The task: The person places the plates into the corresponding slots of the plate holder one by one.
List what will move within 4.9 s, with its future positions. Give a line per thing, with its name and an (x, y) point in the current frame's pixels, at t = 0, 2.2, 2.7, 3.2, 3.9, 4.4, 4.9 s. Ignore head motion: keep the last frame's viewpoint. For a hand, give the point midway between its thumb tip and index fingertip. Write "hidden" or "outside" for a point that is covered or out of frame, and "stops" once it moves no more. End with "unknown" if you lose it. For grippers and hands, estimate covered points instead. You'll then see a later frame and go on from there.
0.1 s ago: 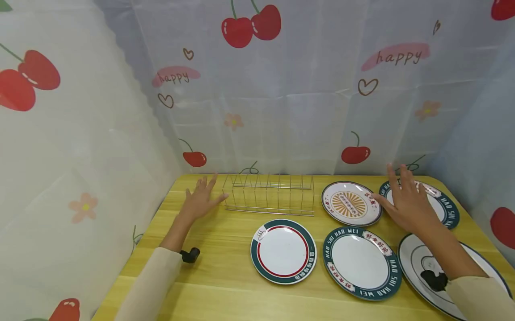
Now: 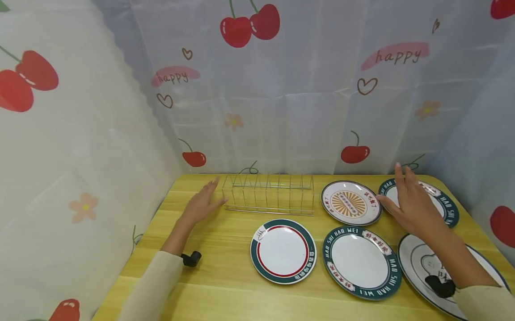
large white plate with black characters: (447, 276) hidden hidden (425, 239) (364, 215) (327, 200) (291, 188)
left hand: (225, 188) (232, 204) stops

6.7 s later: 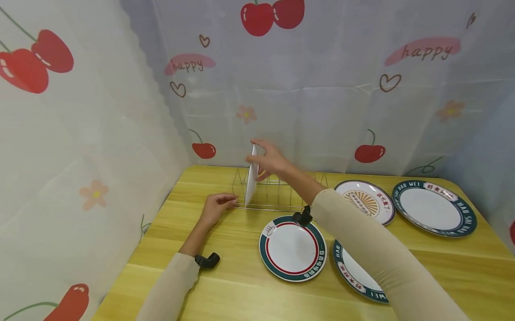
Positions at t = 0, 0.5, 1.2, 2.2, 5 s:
right hand: (250, 150) (250, 152) (300, 161) (389, 164) unknown

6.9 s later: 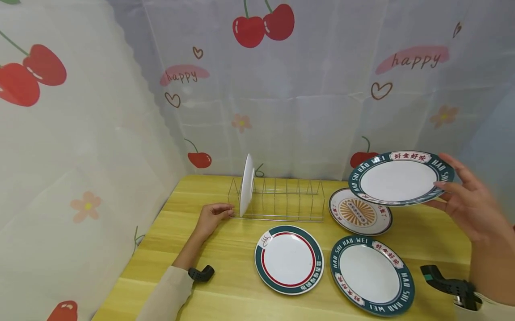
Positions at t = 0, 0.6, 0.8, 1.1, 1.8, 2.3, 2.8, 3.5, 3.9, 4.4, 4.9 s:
teal-rimmed lettered plate: (401, 179) (370, 182) (361, 183) (346, 186) (300, 184) (280, 178) (269, 177) (259, 180) (259, 186) stops
right hand: (439, 169) (406, 169) (397, 171) (380, 173) (323, 164) (293, 157) (277, 156) (256, 159) (256, 165) (286, 165) (339, 180)

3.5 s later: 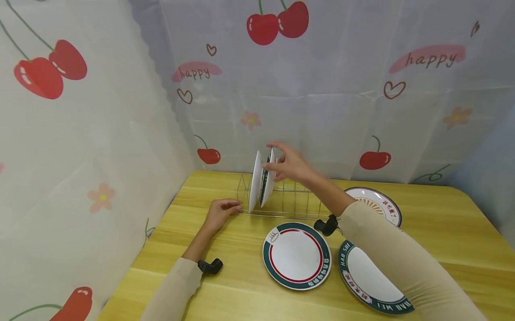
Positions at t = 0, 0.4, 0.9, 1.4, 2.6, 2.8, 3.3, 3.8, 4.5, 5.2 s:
teal-rimmed lettered plate: (373, 276) (373, 276) (373, 276) (373, 276) (373, 276) (373, 276) (382, 270) (379, 274) (377, 272) (377, 242)
right hand: (266, 156) (266, 162) (296, 163) (349, 178) (400, 255) (403, 255) (403, 263) (397, 267) (391, 249) (399, 223)

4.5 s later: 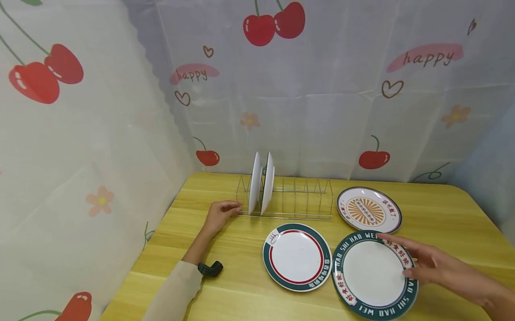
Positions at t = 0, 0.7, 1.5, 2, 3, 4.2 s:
teal-rimmed lettered plate: (375, 275) (375, 248) (348, 204) (319, 184) (285, 180) (279, 186)
right hand: (392, 249) (398, 223) (373, 183) (338, 164) (290, 163) (282, 170)

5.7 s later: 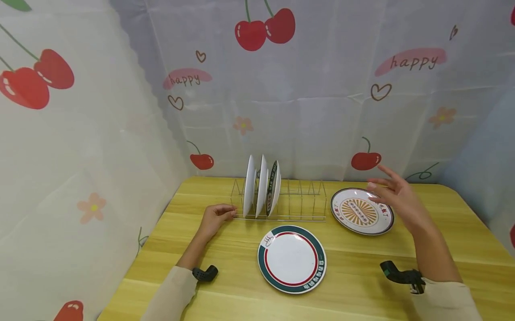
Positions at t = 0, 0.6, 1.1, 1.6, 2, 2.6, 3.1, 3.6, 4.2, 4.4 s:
small plate with orange sunburst: (361, 211) (361, 211) (362, 211) (359, 215) (359, 215) (361, 212) (368, 205) (370, 194) (346, 183) (334, 183)
right hand: (376, 174) (395, 188) (390, 206) (383, 214) (380, 210) (382, 201) (387, 187) (393, 176) (370, 172) (357, 171)

